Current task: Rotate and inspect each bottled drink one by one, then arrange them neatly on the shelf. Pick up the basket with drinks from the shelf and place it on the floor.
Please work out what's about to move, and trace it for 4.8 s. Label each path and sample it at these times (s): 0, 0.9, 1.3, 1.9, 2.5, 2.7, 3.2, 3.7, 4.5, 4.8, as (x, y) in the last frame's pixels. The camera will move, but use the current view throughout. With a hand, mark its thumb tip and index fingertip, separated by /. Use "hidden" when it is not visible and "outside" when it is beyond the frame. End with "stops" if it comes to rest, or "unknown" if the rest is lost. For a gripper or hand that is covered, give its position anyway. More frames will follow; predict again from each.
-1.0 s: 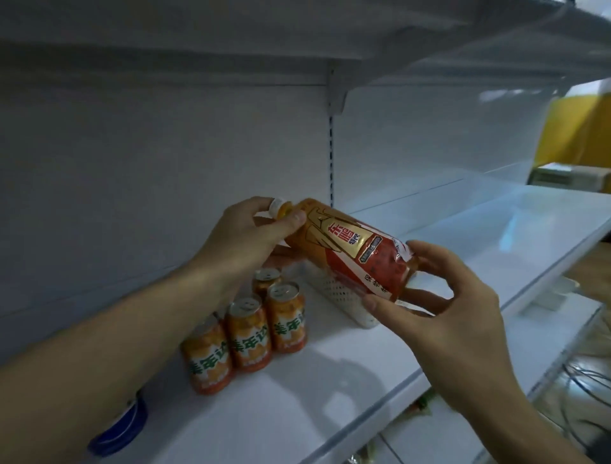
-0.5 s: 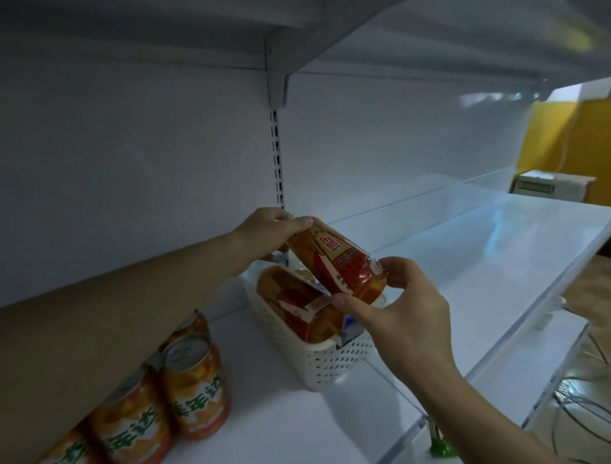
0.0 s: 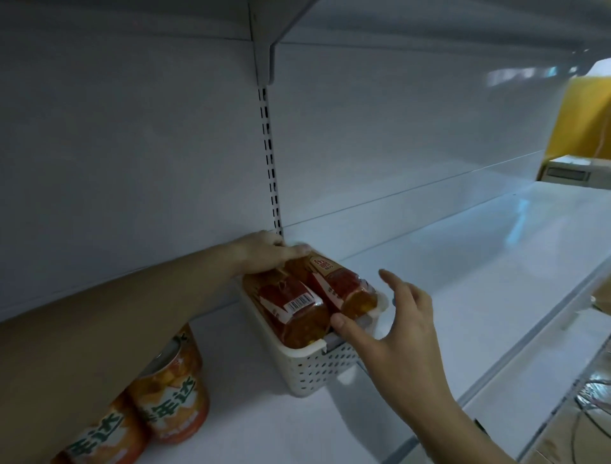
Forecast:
red and gold drink bottle: (331, 281) (428, 322) outside hidden hidden hidden hidden hidden hidden hidden
white perforated plastic basket: (307, 342) (378, 385) outside hidden hidden hidden hidden hidden hidden hidden
red and gold drink bottle: (286, 306) (389, 369) outside hidden hidden hidden hidden hidden hidden hidden
left hand: (308, 244)/(290, 262) (348, 278)/(330, 319) (507, 460)/(444, 339) unknown
right hand: (331, 316)/(375, 273) (488, 351)/(492, 355) outside unknown

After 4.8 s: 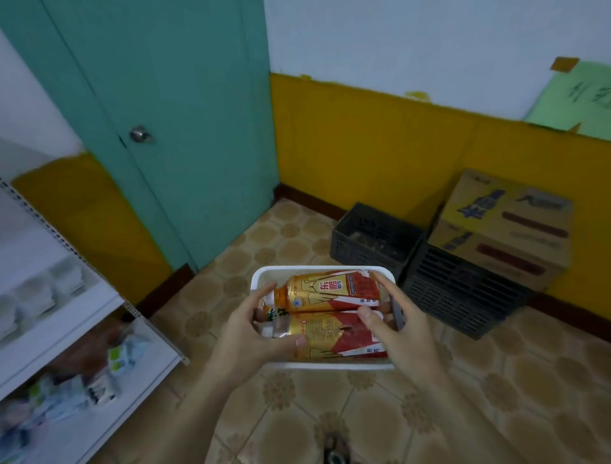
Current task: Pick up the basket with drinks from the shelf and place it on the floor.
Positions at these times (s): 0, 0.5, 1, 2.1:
red and gold drink bottle: (327, 291) (307, 141) (316, 121) (324, 210)
white perforated plastic basket: (325, 318) (305, 153) (314, 128) (323, 215)
red and gold drink bottle: (327, 336) (305, 161) (312, 133) (320, 218)
left hand: (305, 342)/(276, 280) (289, 147)/(280, 138) (302, 126)/(297, 114) (318, 211)/(315, 207)
right hand: (362, 308)/(371, 273) (330, 145)/(334, 136) (328, 124)/(344, 120) (329, 211)/(338, 217)

